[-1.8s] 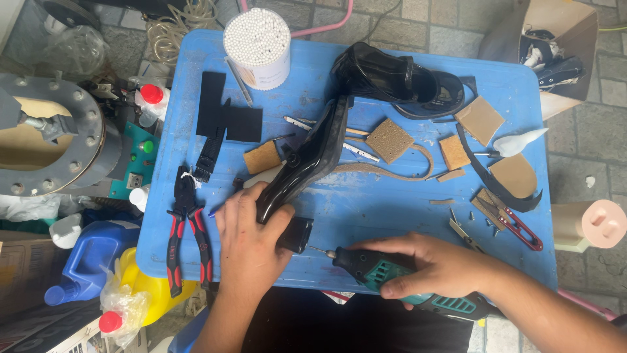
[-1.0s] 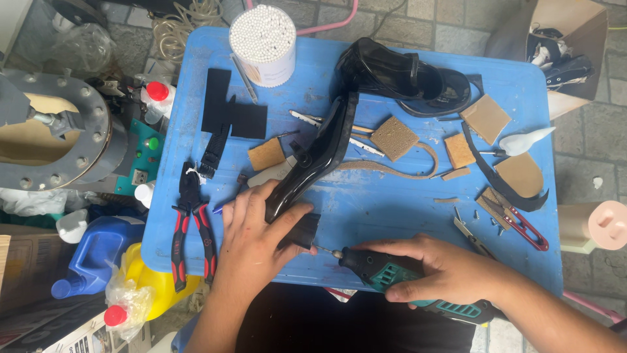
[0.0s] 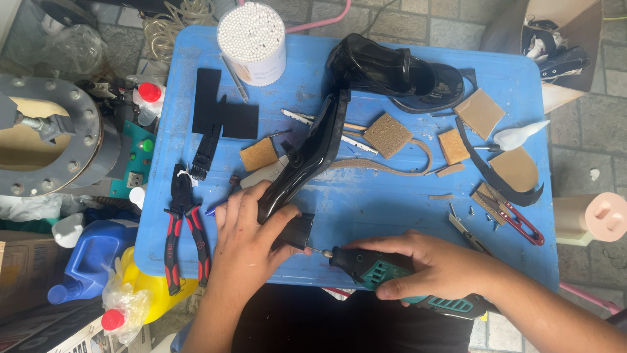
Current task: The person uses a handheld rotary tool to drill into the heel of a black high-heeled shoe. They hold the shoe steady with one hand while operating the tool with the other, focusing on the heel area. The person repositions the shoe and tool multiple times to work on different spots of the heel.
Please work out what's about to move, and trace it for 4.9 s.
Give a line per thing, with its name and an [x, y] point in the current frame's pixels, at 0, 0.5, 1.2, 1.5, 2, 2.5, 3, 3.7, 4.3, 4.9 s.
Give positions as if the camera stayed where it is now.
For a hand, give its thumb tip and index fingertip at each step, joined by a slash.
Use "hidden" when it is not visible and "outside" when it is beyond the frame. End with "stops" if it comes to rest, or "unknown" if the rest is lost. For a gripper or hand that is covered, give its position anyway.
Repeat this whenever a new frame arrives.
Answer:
teal and black rotary tool: [402, 278] [402, 277] [400, 279] [400, 279] [399, 278] [398, 278] [396, 279] [395, 278] [393, 278] [416, 280]
right hand: [375, 297]/[342, 253] [375, 298]/[342, 252] [374, 298]/[341, 254] [374, 299]/[339, 254] [373, 300]/[337, 254] [372, 300]/[338, 254] [371, 298]/[337, 254] [368, 298]/[335, 254] [366, 297]/[333, 253] [390, 298]/[353, 253]

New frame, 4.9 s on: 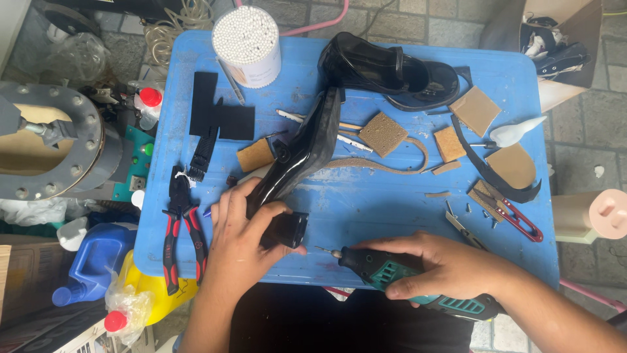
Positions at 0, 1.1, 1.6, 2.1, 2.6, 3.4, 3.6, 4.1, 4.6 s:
teal and black rotary tool: [411, 279] [400, 277] stops
left hand: [298, 247]/[285, 211] [286, 239]/[284, 213] stops
right hand: [386, 298]/[350, 253] [373, 292]/[340, 251] [372, 293]/[338, 251] stops

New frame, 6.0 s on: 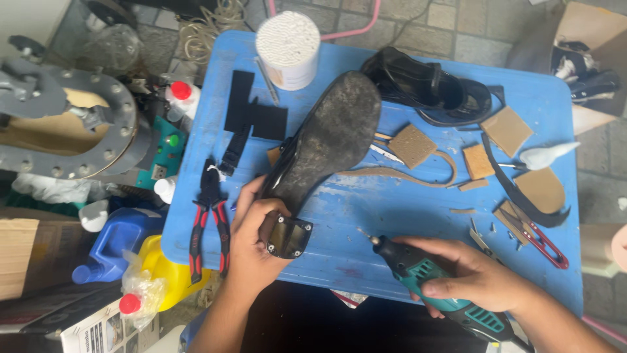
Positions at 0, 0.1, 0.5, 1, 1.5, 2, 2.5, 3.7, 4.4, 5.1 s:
black patent high-heeled shoe: [309, 167] [308, 163] [318, 164] [328, 174] [331, 175] [331, 177] [332, 178] [311, 165] [322, 171] [328, 173]
teal and black rotary tool: [436, 286] [438, 284] [438, 283] [423, 284] [422, 282] [421, 280] [419, 278] [438, 285] [432, 286] [428, 277]
left hand: [307, 234]/[288, 210] [309, 236]/[287, 212] [316, 236]/[295, 213] [305, 238]/[317, 211] [307, 238]/[320, 215] [308, 238]/[321, 217] [310, 238]/[321, 218] [307, 229]/[290, 209] [301, 235]/[313, 211] [297, 238]/[317, 214]
right hand: [424, 291]/[390, 240] [426, 289]/[393, 237] [426, 287]/[396, 236] [405, 294]/[374, 246] [402, 287]/[370, 244] [404, 284]/[368, 242] [401, 282]/[366, 241] [426, 290]/[391, 240] [413, 296]/[377, 243] [403, 290]/[370, 238]

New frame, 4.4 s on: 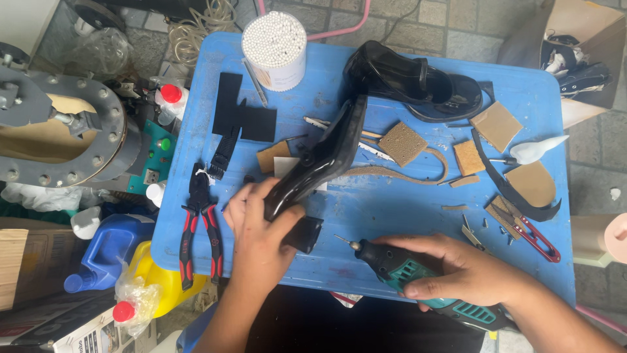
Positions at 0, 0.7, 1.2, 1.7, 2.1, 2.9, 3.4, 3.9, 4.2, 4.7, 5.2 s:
black patent high-heeled shoe: [312, 171] [317, 173] [317, 173] [319, 173] [320, 175] [312, 174] [328, 178] [317, 178] [324, 178] [316, 177] [315, 175]
teal and black rotary tool: [424, 283] [420, 275] [419, 276] [418, 275] [413, 273] [427, 281] [439, 258] stops
left hand: [292, 236]/[303, 212] [288, 239]/[307, 215] [291, 239]/[308, 216] [293, 237]/[310, 217] [294, 237]/[311, 218] [296, 238]/[302, 212] [328, 255]/[329, 228] [324, 256]/[332, 236] [339, 239]/[335, 224] [322, 250]/[325, 237] [324, 248]/[328, 236]
right hand: [405, 295]/[369, 242] [394, 289]/[361, 237] [392, 290]/[359, 237] [392, 290]/[358, 239] [386, 286]/[355, 238] [407, 288]/[379, 238] [445, 247]/[418, 202] stops

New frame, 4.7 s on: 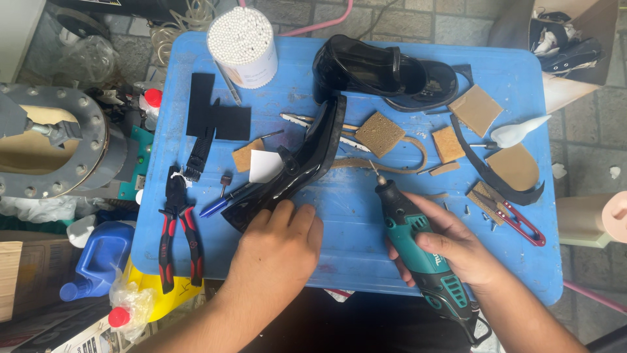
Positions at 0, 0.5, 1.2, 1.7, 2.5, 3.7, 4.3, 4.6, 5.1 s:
teal and black rotary tool: [419, 249] [419, 250] [417, 258] [410, 264] [399, 272] [427, 229] [425, 226] [420, 231] [421, 233]
left hand: [299, 245]/[300, 232] [301, 244]/[304, 231] [308, 258]/[289, 217] [279, 261]/[272, 214] [279, 271]/[273, 218] [354, 280]/[338, 247] [403, 305]/[399, 269] [393, 304]/[393, 277] [403, 313]/[397, 280]
right hand: [423, 239]/[395, 193] [422, 239]/[394, 194] [411, 250]/[382, 205] [403, 266]/[372, 218] [378, 282]/[349, 234] [460, 203]/[420, 183] [469, 201]/[416, 201] [457, 211]/[425, 175] [415, 243]/[421, 192]

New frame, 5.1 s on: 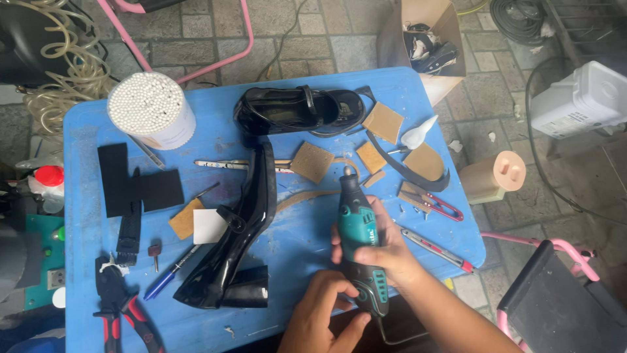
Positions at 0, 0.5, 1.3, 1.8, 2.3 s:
black patent high-heeled shoe: [238, 235] [238, 235] [227, 241] [209, 244] [202, 245]
teal and black rotary tool: [361, 241] [368, 240] [361, 236] [375, 244] [370, 229]
left hand: [367, 320]/[354, 291] [305, 315]/[302, 305] [239, 272]/[214, 277] [216, 276]/[176, 265] [121, 345]/[115, 338]
right hand: [358, 255]/[350, 204] [359, 255]/[351, 203] [368, 258]/[360, 210] [412, 259]/[417, 226] [383, 265]/[393, 214]

